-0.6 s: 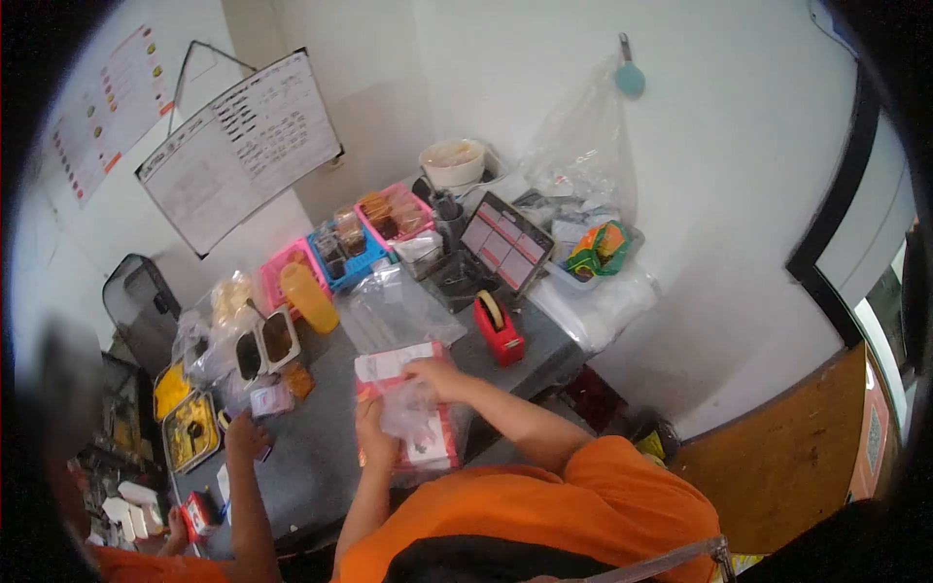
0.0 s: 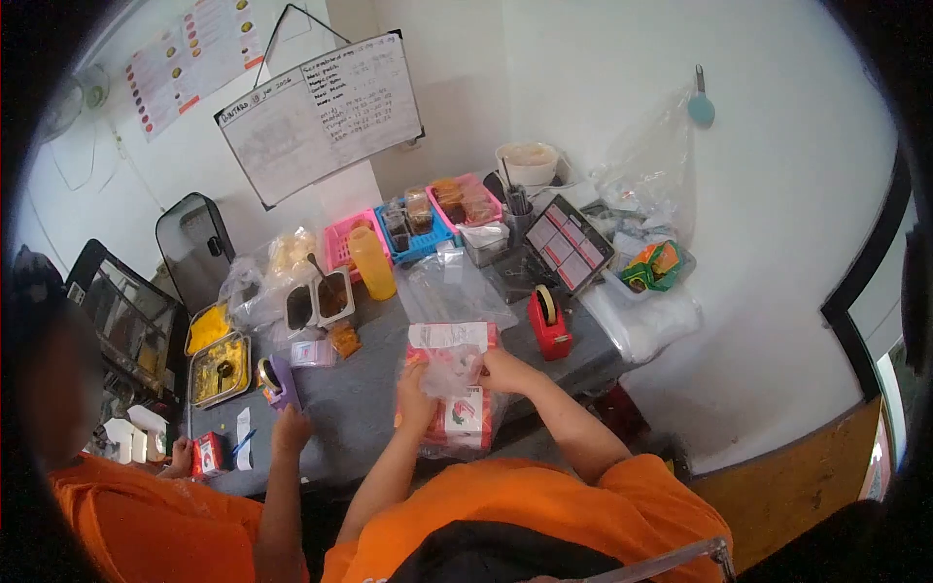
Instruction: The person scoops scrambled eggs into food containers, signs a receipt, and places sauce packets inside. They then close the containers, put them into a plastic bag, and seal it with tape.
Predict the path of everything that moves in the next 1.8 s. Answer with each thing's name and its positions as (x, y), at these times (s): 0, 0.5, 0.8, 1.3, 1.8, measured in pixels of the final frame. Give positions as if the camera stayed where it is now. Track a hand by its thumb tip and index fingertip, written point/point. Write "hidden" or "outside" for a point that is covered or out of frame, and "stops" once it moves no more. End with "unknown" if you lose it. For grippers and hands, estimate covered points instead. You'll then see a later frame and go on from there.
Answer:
left hand: (435, 383)/(430, 367) (426, 374)/(425, 357) (434, 372)/(438, 361) (423, 369)/(423, 360) (424, 370)/(419, 359)
right hand: (477, 382)/(473, 375) (444, 373)/(442, 365) (442, 383)/(442, 376) (435, 379)/(432, 377) (437, 368)/(435, 359)

